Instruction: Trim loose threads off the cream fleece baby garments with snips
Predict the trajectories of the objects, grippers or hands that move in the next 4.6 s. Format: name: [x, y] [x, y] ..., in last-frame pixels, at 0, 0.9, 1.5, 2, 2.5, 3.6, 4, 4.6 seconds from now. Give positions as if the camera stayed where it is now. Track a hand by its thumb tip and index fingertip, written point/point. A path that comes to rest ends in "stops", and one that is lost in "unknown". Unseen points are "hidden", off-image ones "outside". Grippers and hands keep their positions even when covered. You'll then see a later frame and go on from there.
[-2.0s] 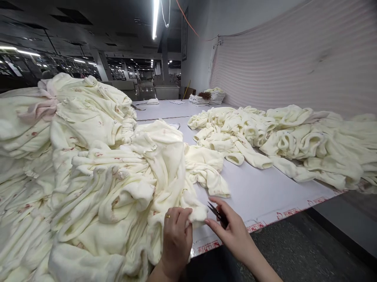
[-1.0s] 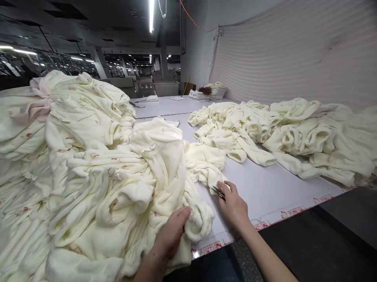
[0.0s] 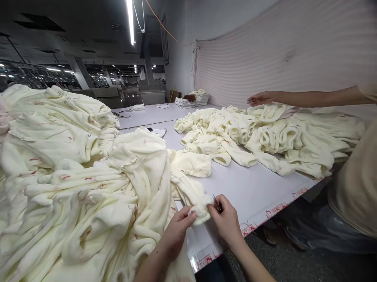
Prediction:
black thread snips: [217, 205] [213, 221] [203, 196] [202, 197] [201, 198] [201, 210] [205, 193] [212, 166]
cream fleece baby garment: [160, 184] [153, 188] [154, 179] hidden hidden [154, 184] [151, 181] [155, 174]
left hand: [197, 214]/[203, 211] [191, 218]/[200, 210] [178, 242]/[177, 232] unknown
right hand: [211, 205]/[216, 210] [209, 222]/[205, 215] [203, 200]/[198, 197] [187, 207]/[188, 192] [200, 200]/[200, 200] [197, 209]/[194, 205] [201, 192]/[200, 190] [208, 167]/[208, 164]

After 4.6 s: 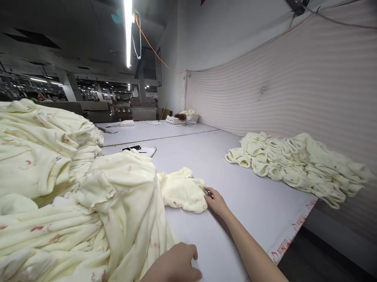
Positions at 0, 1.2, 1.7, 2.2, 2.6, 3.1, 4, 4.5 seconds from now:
black thread snips: [209, 193] [201, 225] [205, 216] [207, 191] [211, 218] [212, 217] [207, 225] [203, 235]
cream fleece baby garment: [141, 205] [146, 208] [146, 208] [141, 203] [144, 205] [147, 208] [146, 212] [145, 210]
left hand: [199, 275]/[200, 263] [190, 227]/[195, 219] [183, 232]/[189, 223] [192, 249]/[191, 236] [183, 217]/[182, 214] [193, 242]/[182, 225] [185, 235]/[192, 230] [183, 229]/[191, 226]
right hand: [204, 194]/[204, 190] [201, 226]/[195, 220] [199, 217]/[197, 211] [202, 192]/[203, 191] [199, 217]/[200, 211] [205, 217]/[203, 211] [198, 225]/[205, 229] [200, 237]/[195, 230]

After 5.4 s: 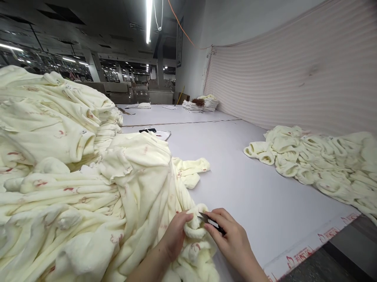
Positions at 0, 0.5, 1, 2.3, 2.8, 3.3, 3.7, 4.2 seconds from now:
black thread snips: [211, 222] [197, 184] [225, 205] [208, 207] [209, 217] [226, 191] [218, 217] [220, 216]
left hand: [195, 214]/[202, 214] [205, 246]/[192, 256] [201, 233]/[196, 215] [189, 211]/[197, 209] [188, 210]/[196, 211] [204, 235]/[203, 227] [203, 221]/[201, 215] [199, 224]/[202, 221]
right hand: [208, 222]/[203, 216] [199, 190]/[196, 181] [215, 205]/[221, 216] [200, 205]/[204, 210] [201, 217]/[197, 213] [218, 190]/[221, 194] [210, 217]/[207, 206] [213, 212]/[213, 219]

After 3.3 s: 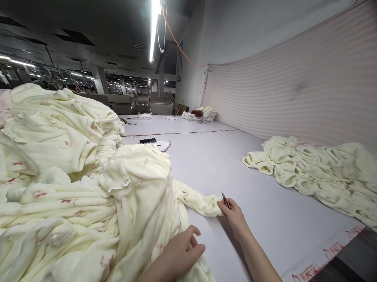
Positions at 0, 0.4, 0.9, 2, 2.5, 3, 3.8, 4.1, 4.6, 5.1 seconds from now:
black thread snips: [226, 201] [218, 228] [220, 227] [213, 241] [225, 226] [234, 233] [241, 252] [244, 267] [229, 264] [237, 255]
cream fleece baby garment: [156, 196] [157, 200] [157, 203] [156, 204] [157, 207] [162, 219] [172, 237] [164, 230] stops
left hand: [204, 248]/[203, 240] [203, 232]/[201, 227] [199, 235]/[202, 233] [183, 244]/[187, 233] [197, 247]/[201, 243] [200, 252]/[213, 254] [211, 275]/[221, 262] [216, 280]/[221, 280] [203, 267]/[216, 261] [204, 262]/[217, 262]
right hand: [218, 200]/[221, 205] [210, 228]/[207, 217] [212, 223]/[213, 230] [211, 242]/[210, 242] [221, 227]/[217, 225] [223, 237]/[222, 244] [232, 249]/[226, 248] [227, 266]/[220, 251] [221, 270]/[215, 267] [226, 265]/[226, 269]

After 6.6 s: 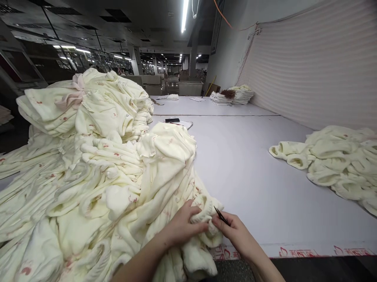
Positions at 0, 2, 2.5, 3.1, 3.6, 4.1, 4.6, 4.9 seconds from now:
black thread snips: [221, 217] [173, 194] [220, 212] [212, 186] [210, 209] [210, 210] [207, 199] [198, 193]
cream fleece baby garment: [172, 172] [164, 169] [173, 177] [174, 171] [175, 172] [174, 174] stops
left hand: [206, 226]/[205, 217] [150, 173]/[158, 164] [150, 206]/[155, 198] [182, 205]/[181, 196] [186, 204]/[191, 208] [182, 205]/[188, 210] [180, 186]/[179, 183] [175, 181]/[175, 180]
right hand: [213, 216]/[208, 223] [167, 189]/[165, 185] [210, 203]/[206, 195] [203, 182]/[203, 184] [207, 211]/[203, 204] [205, 206]/[198, 206] [202, 197]/[197, 194] [193, 191]/[189, 190]

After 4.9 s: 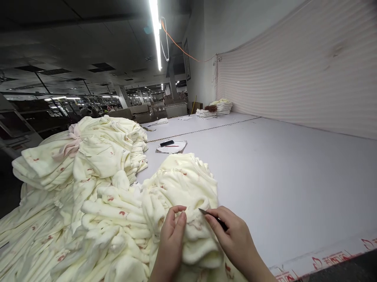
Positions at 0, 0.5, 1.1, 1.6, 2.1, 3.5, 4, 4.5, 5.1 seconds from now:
black thread snips: [213, 219] [213, 186] [204, 198] [191, 201] [213, 177] [219, 200] [208, 181] [209, 220] [229, 189]
cream fleece baby garment: [183, 205] [183, 210] [185, 205] [179, 201] [182, 201] [181, 215] hidden hidden hidden
left hand: [188, 212]/[188, 209] [135, 244]/[131, 253] [178, 201]/[183, 201] [178, 204]/[182, 207] [181, 223]/[183, 226] [200, 242]/[192, 246] unknown
right hand: [208, 217]/[203, 217] [207, 185]/[212, 186] [201, 198]/[199, 194] [192, 202]/[186, 198] [210, 178]/[209, 181] [213, 203]/[212, 203] [201, 181]/[201, 175] [201, 223]/[197, 222] [218, 188]/[222, 193]

